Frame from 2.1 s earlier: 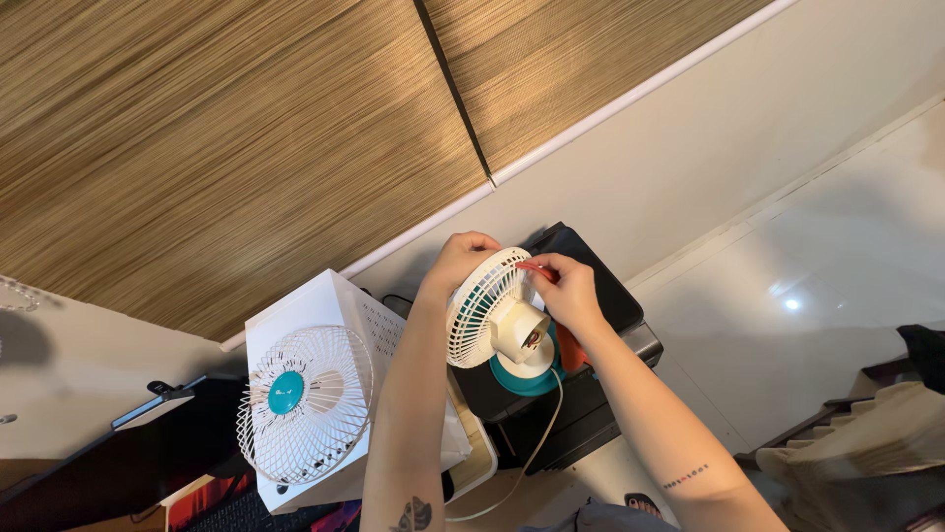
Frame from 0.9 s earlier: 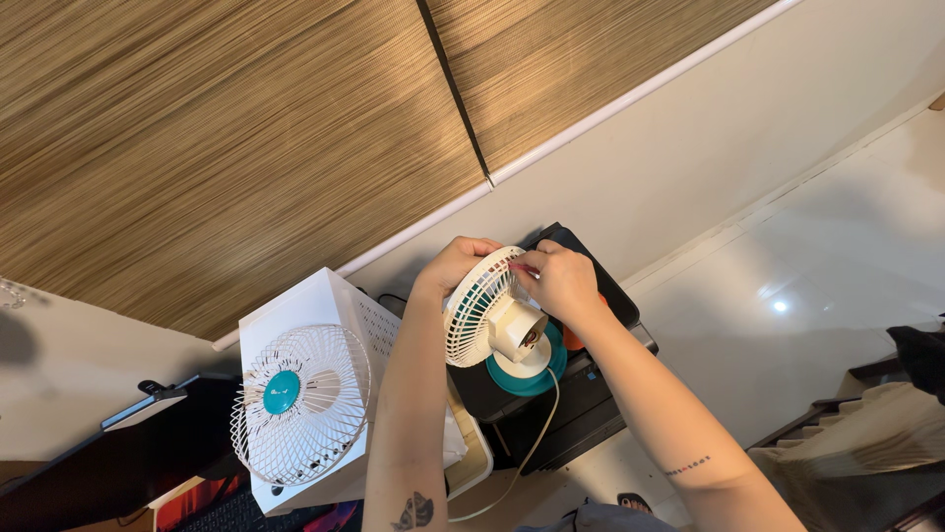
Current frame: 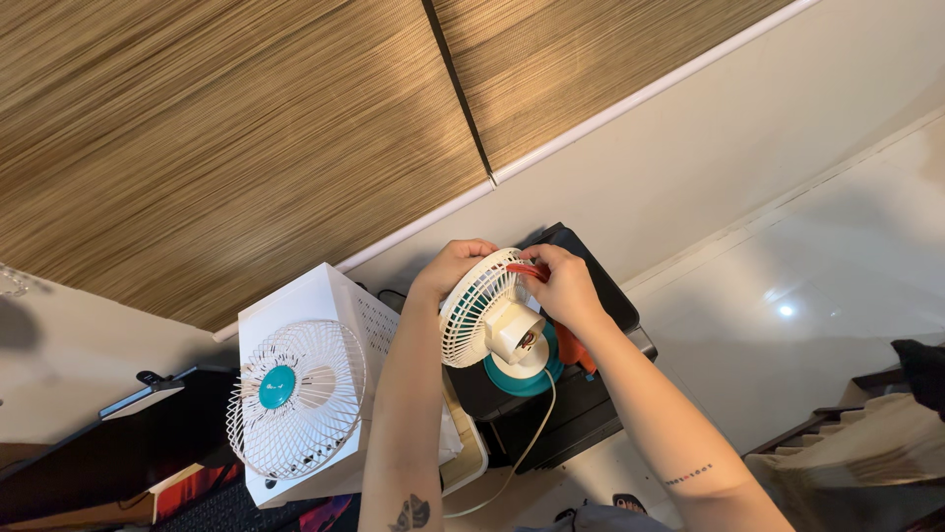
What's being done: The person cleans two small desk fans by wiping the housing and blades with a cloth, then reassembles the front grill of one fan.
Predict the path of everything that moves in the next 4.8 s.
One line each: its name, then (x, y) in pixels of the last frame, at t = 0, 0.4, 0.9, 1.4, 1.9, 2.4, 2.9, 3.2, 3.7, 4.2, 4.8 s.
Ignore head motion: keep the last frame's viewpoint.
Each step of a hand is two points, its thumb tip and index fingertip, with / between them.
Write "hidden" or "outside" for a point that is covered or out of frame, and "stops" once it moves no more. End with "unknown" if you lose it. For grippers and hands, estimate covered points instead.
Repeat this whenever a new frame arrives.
orange cleaning cloth: (571, 344) (572, 343) (567, 339) (593, 322) (573, 312) (567, 313) (556, 320) (563, 322) (579, 317) (566, 332) (556, 343)
left hand: (498, 260)/(502, 257) (493, 268)/(488, 266) (475, 240)/(478, 248) (496, 265)/(490, 262) (490, 264)/(498, 261) (498, 266)/(501, 269) (490, 279)/(487, 276) (494, 266)/(496, 264) (492, 264)/(499, 260) (494, 269)/(504, 266) (493, 268)/(497, 270)
right hand: (520, 278)/(523, 256) (516, 280)/(515, 250) (508, 275)/(508, 263) (551, 253)/(551, 244) (528, 257)/(526, 248) (514, 262)/(509, 256) (507, 275)/(497, 258) (517, 267)/(504, 259) (532, 259)/(528, 252) (516, 264)/(517, 258) (514, 273)/(512, 262)

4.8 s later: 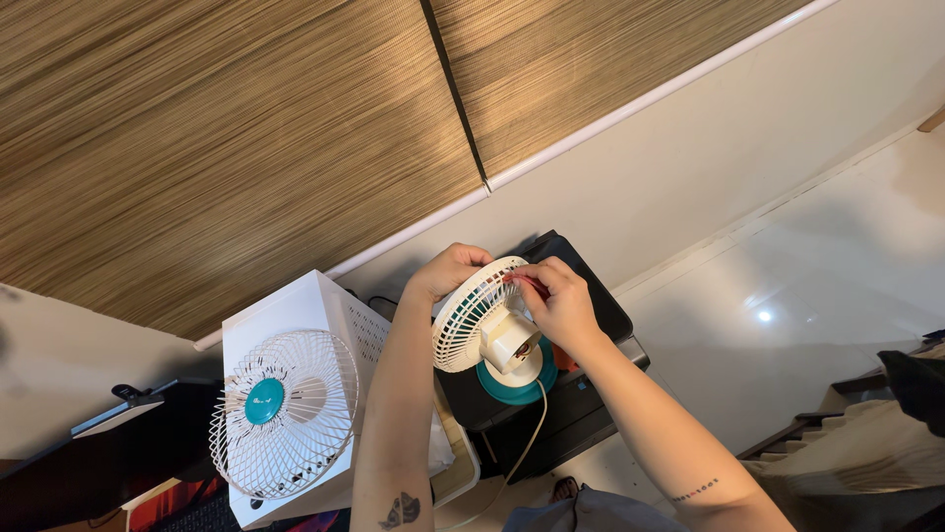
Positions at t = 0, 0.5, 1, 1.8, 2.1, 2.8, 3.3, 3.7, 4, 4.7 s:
orange cleaning cloth: (563, 355) (563, 358) (564, 355) (583, 340) (584, 342) (568, 337) (586, 338) (584, 338) (585, 338) (607, 331)
right hand: (518, 282)/(517, 271) (506, 283)/(504, 261) (519, 286)/(507, 270) (528, 269)/(529, 266) (526, 277)/(525, 271) (516, 288)/(513, 267) (537, 271)/(533, 261) (522, 269)/(523, 261) (537, 273)/(537, 265) (537, 306)/(538, 305)

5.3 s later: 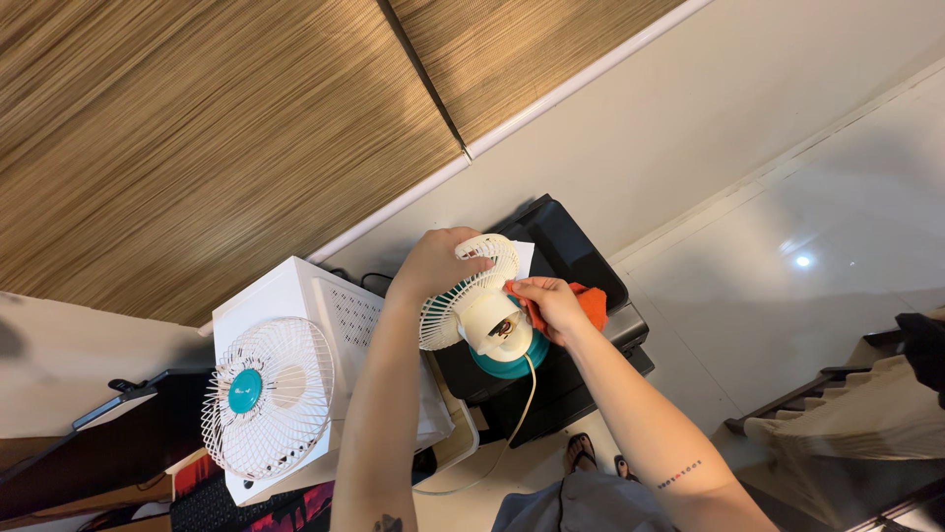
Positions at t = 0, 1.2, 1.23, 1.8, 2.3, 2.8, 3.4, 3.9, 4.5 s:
small white and teal desk fan: (481, 306) (477, 315) (477, 315) (473, 327) (476, 327) (475, 325) (471, 320) (473, 300) (480, 285)
orange cleaning cloth: (586, 306) (579, 311) (579, 311) (577, 312) (578, 306) (578, 306) (560, 313) (540, 320) (568, 314)
left hand: (488, 265)/(483, 245) (496, 264)/(496, 272) (497, 265)/(497, 274) (497, 279)/(497, 284) (483, 277)/(482, 273) (482, 268)/(481, 266) (457, 301)/(442, 254) (447, 261)/(449, 237) (526, 301)/(518, 287)
right hand: (514, 283)/(506, 289) (509, 292)/(508, 292) (509, 293)/(508, 293) (502, 297)/(499, 304) (505, 304)/(503, 298) (502, 301)/(500, 298) (493, 284)/(480, 250) (519, 290)/(517, 258) (523, 249)/(517, 259)

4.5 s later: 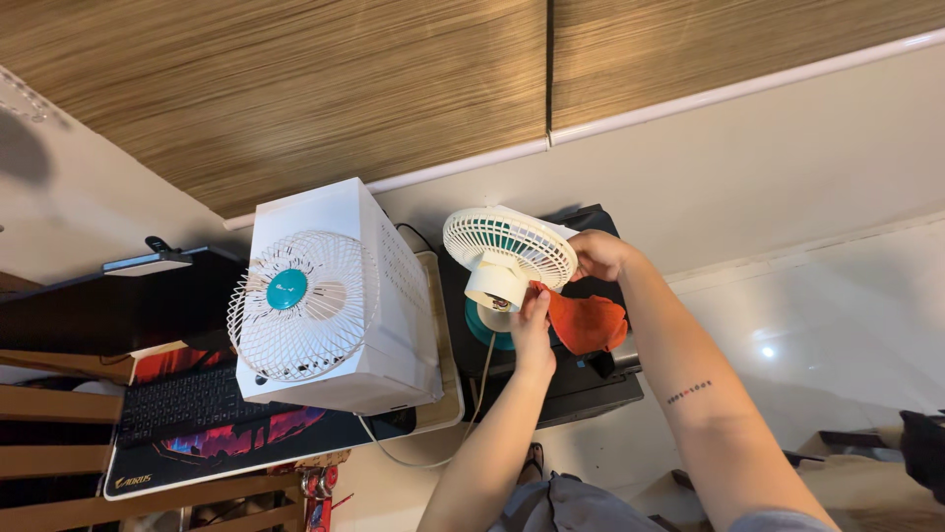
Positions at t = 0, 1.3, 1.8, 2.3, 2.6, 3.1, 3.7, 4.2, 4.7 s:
orange cleaning cloth: (583, 321) (567, 313) (568, 317) (566, 320) (568, 324) (568, 328) (566, 329) (537, 344) (506, 369)
left hand: (546, 297)/(541, 283) (524, 282)/(522, 270) (528, 292)/(521, 276) (525, 299)/(518, 280) (525, 306)/(525, 288) (520, 284)/(527, 287) (522, 288)/(521, 291) (501, 274)/(497, 272) (492, 277)/(489, 276)
right hand: (557, 247)/(546, 256) (539, 252)/(528, 250) (540, 257)/(533, 254) (546, 257)/(537, 254) (580, 227)/(557, 235) (565, 259)/(554, 254) (565, 254)/(558, 248) (550, 252)/(544, 248) (537, 270)/(531, 263)

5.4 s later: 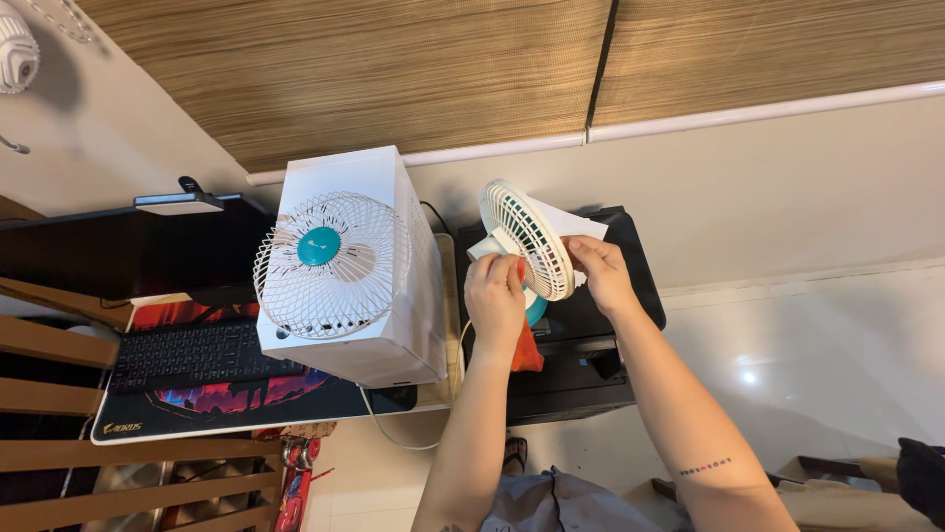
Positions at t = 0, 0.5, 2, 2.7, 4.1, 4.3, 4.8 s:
small white and teal desk fan: (518, 251) (513, 253) (522, 254) (524, 254) (532, 257) stops
left hand: (514, 265)/(514, 258) (514, 268)/(512, 266) (528, 273)/(518, 273) (528, 274)/(519, 272) (539, 278)/(530, 273) (522, 289)/(519, 285) (521, 279)/(521, 265)
right hand: (576, 243)/(557, 243) (550, 254)/(545, 247) (552, 258)/(556, 241) (546, 259)/(548, 241) (553, 253)/(555, 238) (579, 239)/(566, 234) (562, 249)/(554, 247)

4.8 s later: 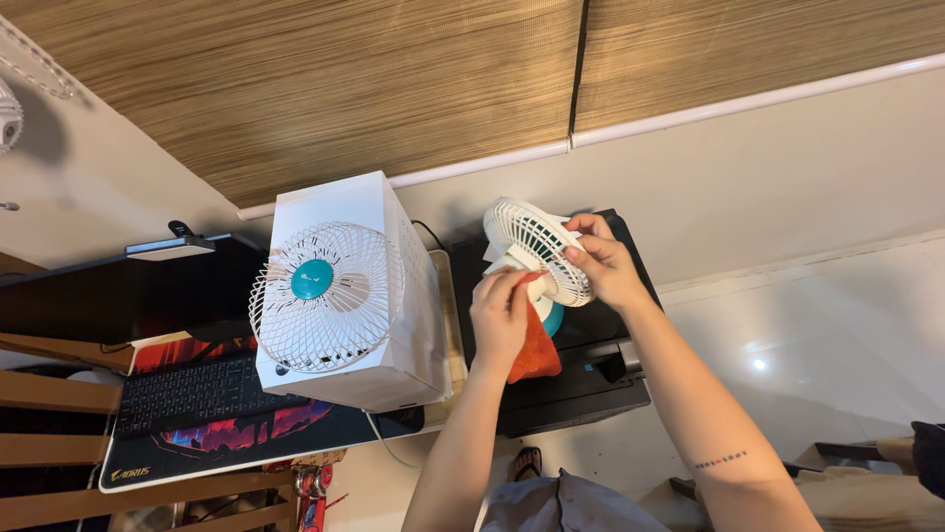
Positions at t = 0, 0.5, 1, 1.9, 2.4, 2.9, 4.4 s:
small white and teal desk fan: (533, 265) (506, 266) (504, 265) (504, 267) (510, 265) (513, 263) (519, 263)
orange cleaning cloth: (534, 346) (510, 366) (512, 367) (515, 364) (511, 360) (525, 340) (538, 350)
left hand: (525, 284)/(524, 270) (501, 286)/(497, 277) (512, 286)/(511, 277) (517, 281)/(515, 278) (516, 284)/(500, 287) (520, 295)/(493, 278) (531, 281)/(520, 282)
right hand: (565, 251)/(556, 250) (532, 249)/(524, 252) (532, 248)/(524, 253) (526, 282)/(517, 263) (536, 279)/(522, 261) (568, 262)/(562, 252) (548, 257)/(560, 259)

